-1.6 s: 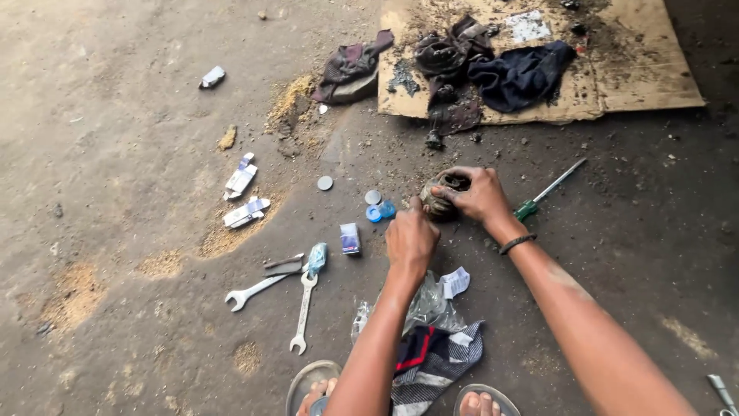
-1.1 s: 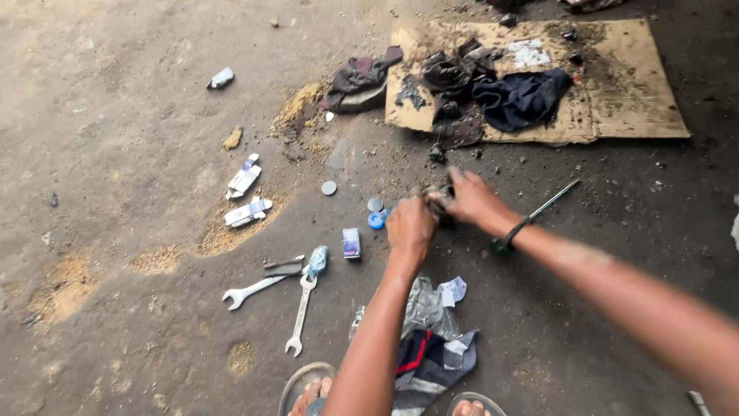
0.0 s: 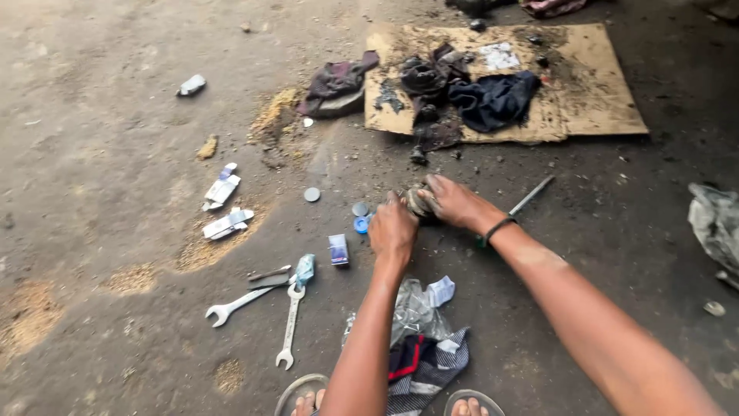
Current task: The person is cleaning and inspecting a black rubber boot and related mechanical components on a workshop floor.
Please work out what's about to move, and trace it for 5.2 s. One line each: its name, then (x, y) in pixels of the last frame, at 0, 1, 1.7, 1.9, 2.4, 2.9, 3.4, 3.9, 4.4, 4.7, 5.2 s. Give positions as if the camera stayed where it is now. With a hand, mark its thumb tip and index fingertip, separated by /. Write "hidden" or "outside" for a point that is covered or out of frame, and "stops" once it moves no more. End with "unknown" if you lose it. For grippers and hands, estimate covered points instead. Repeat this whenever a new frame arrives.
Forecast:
black ribbed rubber boot: (420, 203) (420, 206) (413, 207) (414, 204) (412, 209) (408, 209) (412, 205) (405, 208) stops
left hand: (402, 204)/(396, 207) (401, 215)/(396, 206) (403, 215)/(394, 209) (397, 211)/(397, 218) (400, 215)/(394, 210) (391, 205)/(386, 206) (399, 216)/(394, 215) (402, 223)/(395, 220) (397, 211)/(391, 210) (392, 211)/(382, 202) (388, 222)/(381, 211)
right hand: (421, 196)/(428, 184) (417, 193)/(429, 190) (414, 192)/(430, 185) (413, 191)/(430, 181) (405, 197)/(423, 191) (402, 190)/(425, 196) (400, 188)/(424, 194) (399, 189)/(425, 196) (401, 188)/(424, 195) (397, 183)/(423, 195) (391, 185)/(409, 176)

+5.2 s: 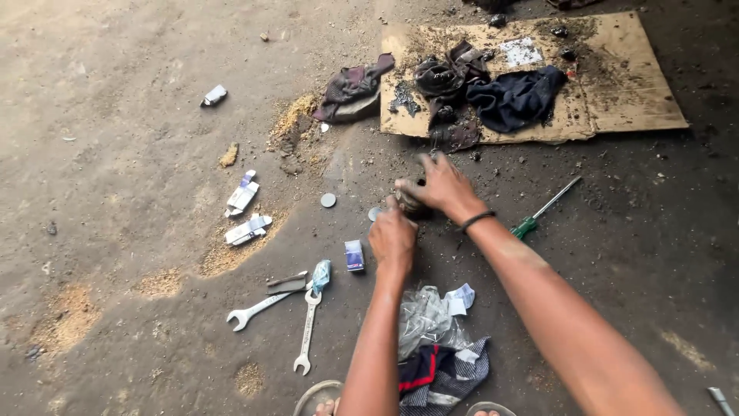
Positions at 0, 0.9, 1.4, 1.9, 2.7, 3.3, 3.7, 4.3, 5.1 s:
black ribbed rubber boot: (411, 201) (410, 193) (410, 195) (412, 199) (413, 199) (404, 198) (402, 206) (399, 202) (402, 187)
left hand: (399, 218)/(392, 207) (392, 209)/(386, 205) (395, 210)/(388, 210) (397, 207)/(389, 208) (396, 207)/(390, 211) (409, 225)/(406, 224) (385, 213)/(381, 209) (394, 213)/(378, 201) (377, 189)/(372, 186)
right hand: (401, 181)/(420, 171) (395, 186)/(414, 168) (393, 187)/(413, 167) (401, 191)/(412, 177) (403, 197)/(406, 183) (388, 189)/(410, 174) (386, 189)/(403, 178) (390, 183)/(412, 175) (395, 194)/(391, 168)

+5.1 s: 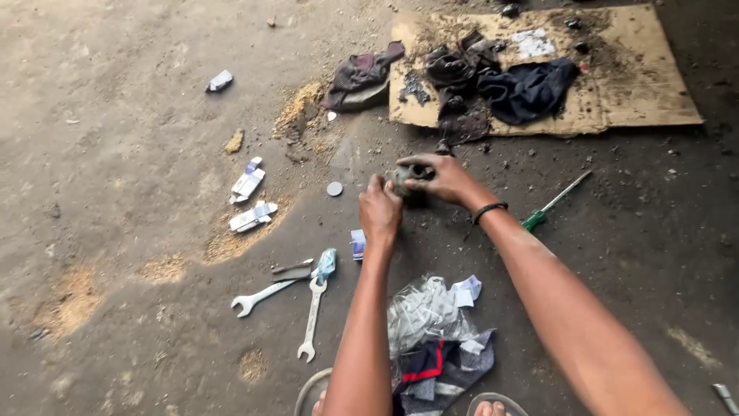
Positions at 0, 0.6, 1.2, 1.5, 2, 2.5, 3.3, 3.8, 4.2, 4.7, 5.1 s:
black ribbed rubber boot: (411, 183) (413, 187) (401, 188) (396, 185) (390, 181) (416, 184) (447, 203) (460, 203) (455, 199) (449, 206) (466, 214)
small flat metal scraper blade: hidden hidden hidden hidden hidden (396, 213) (422, 208) hidden hidden hidden (427, 211)
left hand: (386, 185)/(381, 182) (409, 213)/(414, 214) (405, 206)/(401, 208) (375, 197)/(369, 190) (386, 204)/(374, 201) (396, 217)/(396, 219) (435, 208)/(422, 204) (453, 225)/(450, 218) (448, 220)/(446, 209) (431, 197)/(429, 194) (430, 212)/(428, 205)
right hand: (404, 190)/(400, 164) (408, 180)/(413, 167) (391, 179)/(408, 168) (384, 178)/(403, 159) (377, 166)/(410, 158) (412, 160)/(444, 166) (438, 181)/(459, 183) (471, 179)/(469, 193) (470, 172)/(470, 191) (449, 184)/(454, 199) (466, 181)/(473, 204)

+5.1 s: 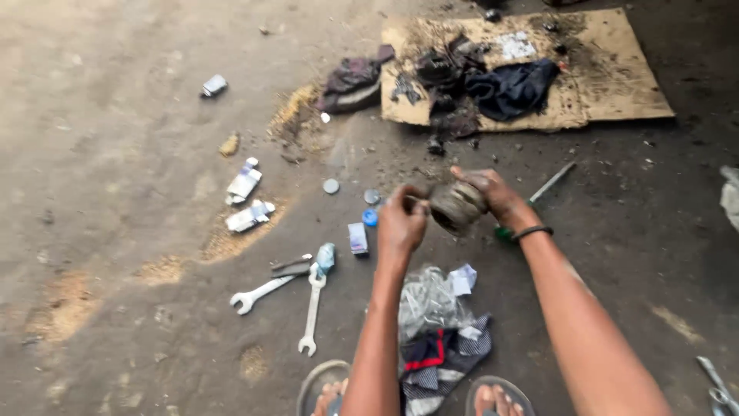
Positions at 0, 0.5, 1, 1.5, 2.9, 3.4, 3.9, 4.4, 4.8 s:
black ribbed rubber boot: (457, 206) (459, 204) (441, 202) (450, 181) (458, 173) (472, 174) (462, 173) (463, 166) (452, 164)
small flat metal scraper blade: (420, 202) (429, 191) (428, 174) hidden (466, 204) (466, 192) (469, 192) hidden hidden
left hand: (423, 203)/(421, 197) (410, 200)/(423, 190) (428, 176)/(429, 163) (466, 205)/(468, 188) (474, 192)/(477, 183) (476, 179)/(480, 170) (474, 191)/(475, 178) (471, 198)/(476, 182) (464, 165)/(467, 151)
right hand: (457, 174)/(464, 196) (462, 157)/(456, 178) (451, 155)/(438, 175) (476, 151)/(468, 158) (489, 150)/(477, 154) (490, 157)/(477, 162) (491, 155)/(481, 160) (509, 137)/(483, 148) (485, 152)/(468, 157)

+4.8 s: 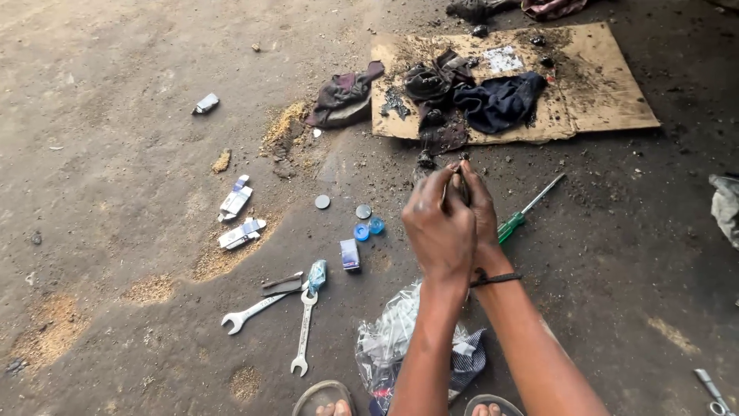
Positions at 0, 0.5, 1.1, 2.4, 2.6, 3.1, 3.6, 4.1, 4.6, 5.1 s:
black ribbed rubber boot: (439, 179) (447, 186) (441, 183) (542, 209) (565, 197) (605, 182) (645, 235) (653, 235) (605, 273) (630, 235)
small flat metal scraper blade: hidden hidden hidden (528, 170) (537, 160) (570, 147) (604, 189) (594, 160) (583, 132) hidden
left hand: (449, 183)/(451, 169) (461, 204)/(468, 191) (456, 196)/(468, 174) (488, 166)/(511, 156) (499, 167)/(506, 157) (559, 155)/(531, 154) (577, 192)/(577, 191) (584, 212)/(625, 179) (544, 165)/(566, 142) (604, 217)/(623, 202)
right hand: (470, 168)/(454, 173) (482, 166)/(462, 169) (475, 166)/(459, 187) (560, 135)/(527, 145) (567, 120)/(541, 143) (579, 102)/(560, 132) (627, 145)/(589, 177) (624, 149)/(591, 176) (583, 185)/(563, 220) (611, 144)/(590, 186)

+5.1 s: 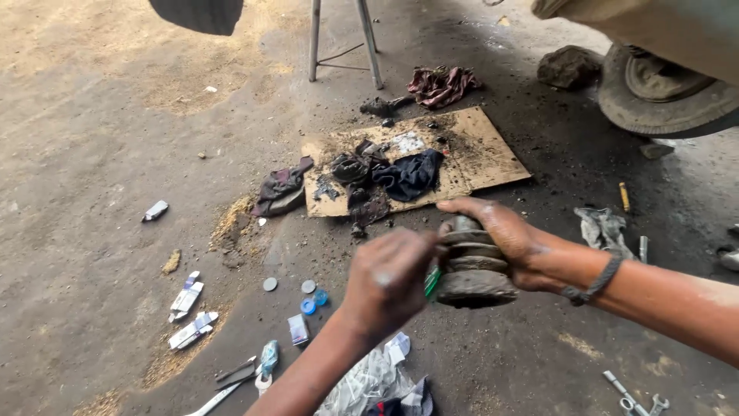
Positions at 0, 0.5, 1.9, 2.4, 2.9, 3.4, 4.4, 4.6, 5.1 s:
black ribbed rubber boot: (473, 263) (456, 254) (424, 224) (427, 222) (427, 224) (424, 221) (401, 213) stops
small flat metal scraper blade: hidden hidden hidden hidden hidden hidden (364, 227) (361, 232) (358, 241)
left hand: (435, 253)/(437, 241) (339, 227)/(351, 211) (428, 258)/(422, 225) (427, 272)/(424, 240) (436, 262)/(433, 232) (436, 250)/(432, 219) (357, 230)/(352, 230) (353, 235)/(351, 238) (354, 241)/(351, 244)
right hand: (444, 203)/(442, 233) (445, 211)/(440, 227) (429, 198)/(421, 213) (440, 196)/(432, 209) (433, 196)/(425, 209) (434, 195)/(426, 203) (427, 189)/(387, 187) (425, 187)/(389, 186) (417, 200)/(383, 195)

